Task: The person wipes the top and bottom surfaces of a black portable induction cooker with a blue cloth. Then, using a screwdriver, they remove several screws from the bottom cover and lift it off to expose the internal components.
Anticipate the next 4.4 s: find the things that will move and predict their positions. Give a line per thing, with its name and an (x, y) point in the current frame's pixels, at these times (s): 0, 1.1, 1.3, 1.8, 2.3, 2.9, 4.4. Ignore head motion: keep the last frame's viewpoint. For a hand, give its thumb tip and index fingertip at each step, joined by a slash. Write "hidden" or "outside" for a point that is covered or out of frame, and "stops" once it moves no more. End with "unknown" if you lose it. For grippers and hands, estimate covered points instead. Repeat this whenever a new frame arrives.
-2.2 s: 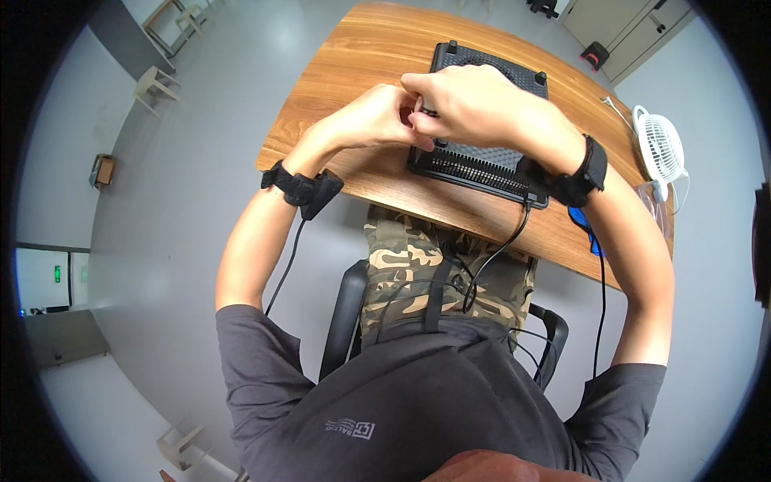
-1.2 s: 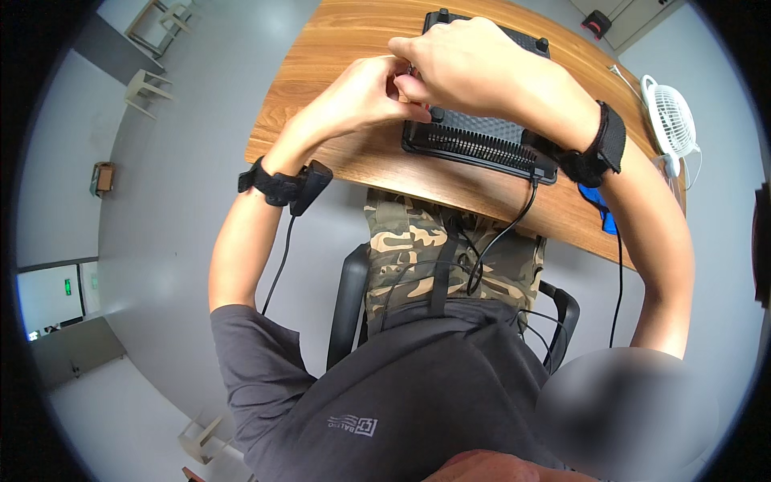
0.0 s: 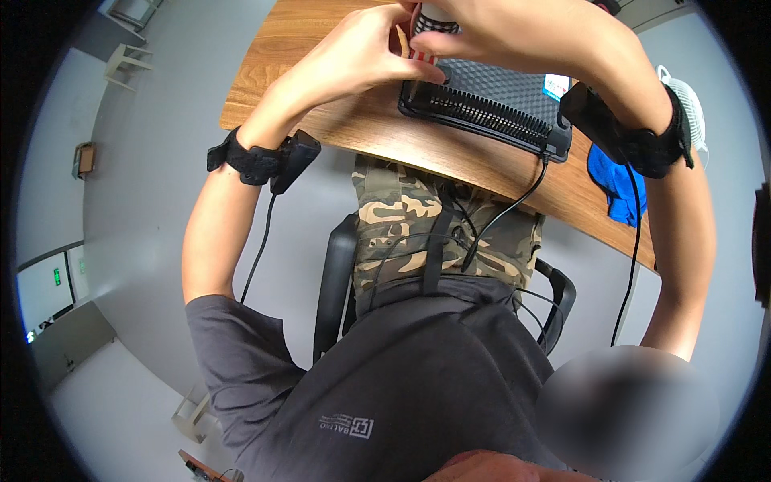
left hand: (443, 75)/(441, 34) (432, 69)/(412, 47) (424, 78)/(410, 59) (429, 76)/(419, 54) (434, 71)/(415, 54) (427, 70)/(416, 57) (424, 75)/(414, 59)
right hand: (437, 35)/(443, 13) (428, 31)/(431, 4) (436, 45)/(421, 10) (421, 32)/(430, 3) (421, 30)/(426, 4) (399, 28)/outside (413, 29)/outside

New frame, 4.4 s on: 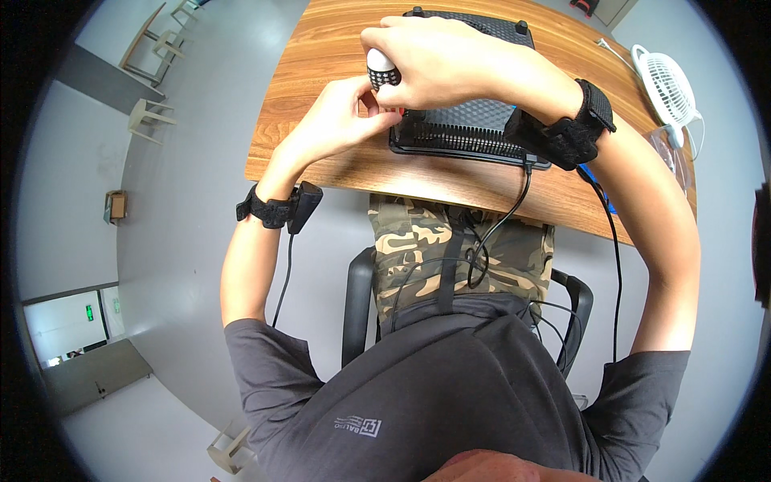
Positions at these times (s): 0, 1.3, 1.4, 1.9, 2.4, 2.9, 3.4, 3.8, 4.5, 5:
red and white screwdriver: (385, 84) (388, 69) (389, 69) (393, 65) (404, 57) (452, 37) (574, 27) (629, 42) (591, 15) (580, 13)
black portable induction cooker: (467, 90) (467, 90) (467, 90) (467, 90) (467, 90) (467, 90) (467, 90) (475, 82) (480, 114) (479, 113)
left hand: (398, 119)/(388, 107) (387, 142)/(390, 132) (387, 142)/(390, 133) (387, 145)/(386, 144) (353, 120)/(350, 115) (348, 114)/(349, 109) (450, 55)/(434, 21) (462, 72)/(450, 25) (458, 114)/(455, 49) (456, 120)/(455, 53)
right hand: (373, 86)/(383, 56) (381, 52)/(399, 48) (382, 49)/(399, 47) (382, 48)/(401, 37) (395, 40)/(410, 37) (446, 18)/(464, 7) (577, 6)/(592, 13) (636, 24)/(645, 36) (585, 4)/(602, 12) (571, 8)/(582, 12)

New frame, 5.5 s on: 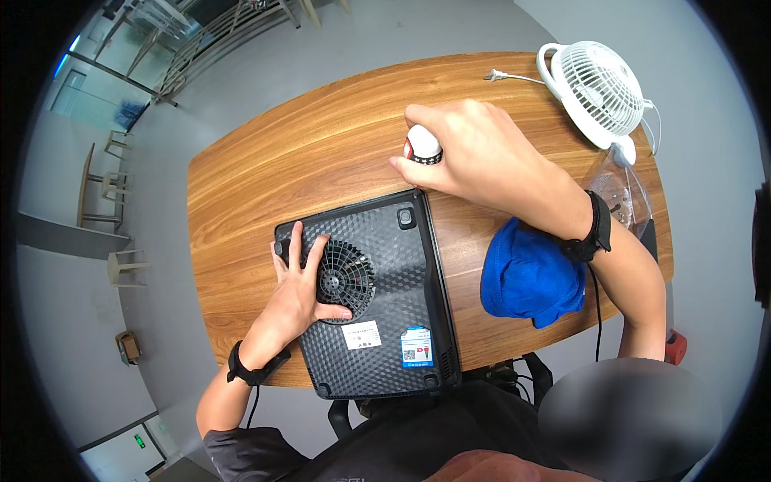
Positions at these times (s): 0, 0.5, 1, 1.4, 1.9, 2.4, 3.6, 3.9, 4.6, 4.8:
red and white screwdriver: (420, 151) (400, 162) (411, 176) (401, 175) (396, 169) (381, 161) (384, 180) (378, 169) (379, 182) (369, 179)
left hand: (345, 320)/(323, 238) (347, 319)/(324, 239) (345, 318)/(323, 238) (328, 289)/(314, 221) (405, 192)/(391, 184) (397, 190)/(390, 175) (405, 194)/(398, 170) (402, 185)/(393, 162) (402, 194)/(400, 159) (397, 192)/(394, 164)
right hand: (401, 161)/(425, 137) (381, 175)/(418, 156) (411, 183)/(416, 165) (404, 184)/(409, 151) (407, 182)/(403, 148) (375, 184)/(420, 148) (393, 188)/(375, 157) (407, 171)/(395, 150) (405, 187)/(391, 164) (393, 186)/(393, 161)

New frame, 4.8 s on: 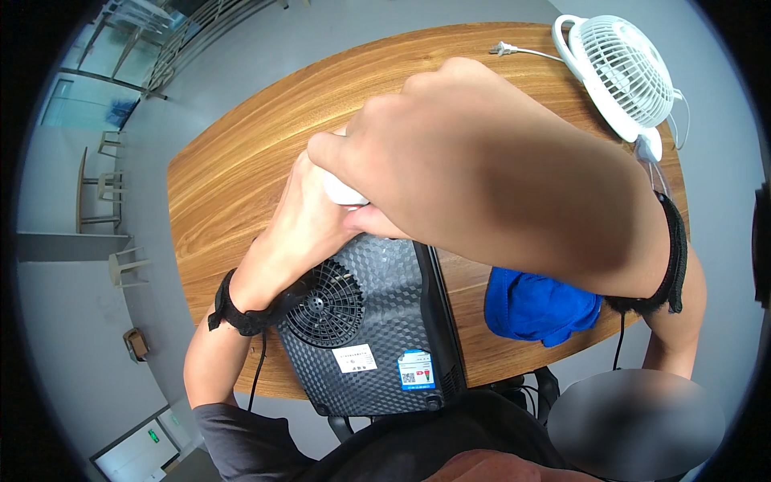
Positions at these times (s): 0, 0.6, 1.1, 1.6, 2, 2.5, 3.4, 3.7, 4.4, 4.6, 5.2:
red and white screwdriver: (347, 193) (354, 181) (352, 172) (362, 177) (370, 170) (350, 189) (358, 181) (361, 179) (362, 177) (348, 162) (343, 180)
left hand: (386, 202)/(381, 167) (390, 190)/(380, 160) (387, 194)/(373, 164) (380, 201)/(365, 172) (382, 194)/(367, 174) (389, 201)/(375, 164) (389, 218)/(376, 188) (392, 200)/(377, 181) (380, 194)/(375, 165) (388, 188)/(378, 158) (381, 194)/(369, 163)
right hand: (375, 208)/(374, 173) (371, 197)/(373, 150) (360, 200)/(368, 152) (374, 195)/(373, 149) (384, 196)/(366, 164) (370, 197)/(359, 164) (374, 203)/(390, 171) (358, 198)/(376, 149) (366, 188)/(367, 142) (355, 190)/(357, 129) (335, 201)/(360, 148)

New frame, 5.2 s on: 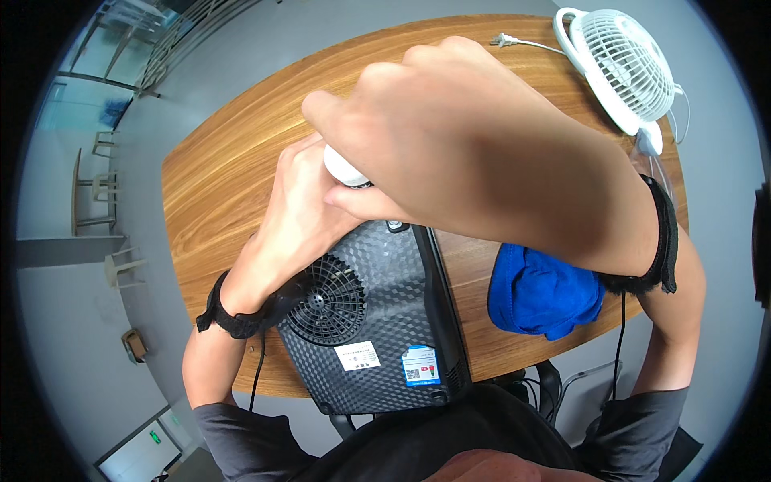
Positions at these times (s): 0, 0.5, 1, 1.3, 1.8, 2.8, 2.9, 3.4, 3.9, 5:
red and white screwdriver: (347, 171) (357, 126) (330, 152) (332, 144) (179, 302) (177, 327) (178, 319) (181, 269) (195, 233) (207, 229)
small metal screw: hidden hidden hidden hidden (276, 271) hidden hidden (258, 338) stops
left hand: (384, 186)/(372, 153) (396, 178)/(372, 150) (387, 186)/(365, 148) (357, 206)/(343, 171) (285, 265)/(275, 248) (263, 321)/(261, 318) (264, 320)/(261, 317) (223, 283)/(216, 257) (224, 253)/(220, 236) (229, 252)/(227, 243)
right hand: (342, 193)/(368, 136) (356, 144)/(372, 91) (330, 185)/(362, 119) (302, 197)/(352, 109) (124, 301)/(144, 209) (135, 333)/(143, 272) (137, 326)/(148, 264) (154, 273)/(166, 223) (171, 259)/(176, 215) (189, 251)/(194, 213)

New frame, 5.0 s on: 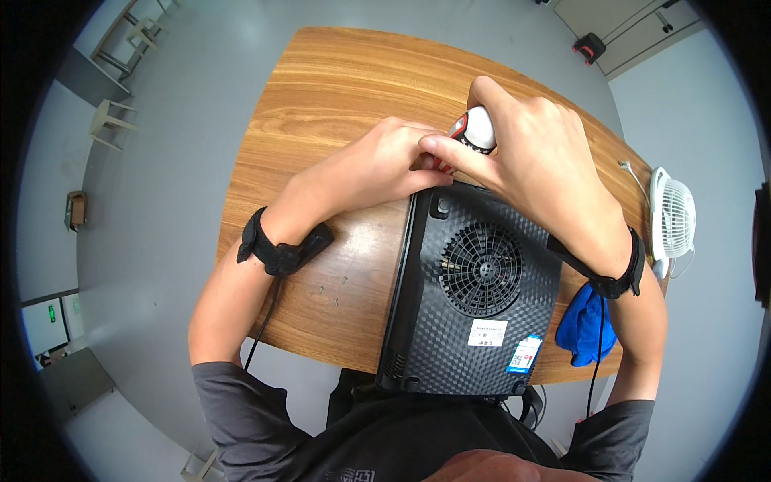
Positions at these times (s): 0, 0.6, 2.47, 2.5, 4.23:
red and white screwdriver: (461, 141) (462, 140) (470, 166) (470, 164) (475, 179)
left hand: (446, 176)/(438, 165) (446, 180)/(440, 163) (454, 183)/(442, 161) (455, 183)/(443, 160) (471, 201)/(475, 165)
right hand: (437, 143)/(485, 121) (434, 138)/(489, 124) (468, 187)/(474, 149) (468, 181)/(480, 146) (500, 191)/(475, 169)

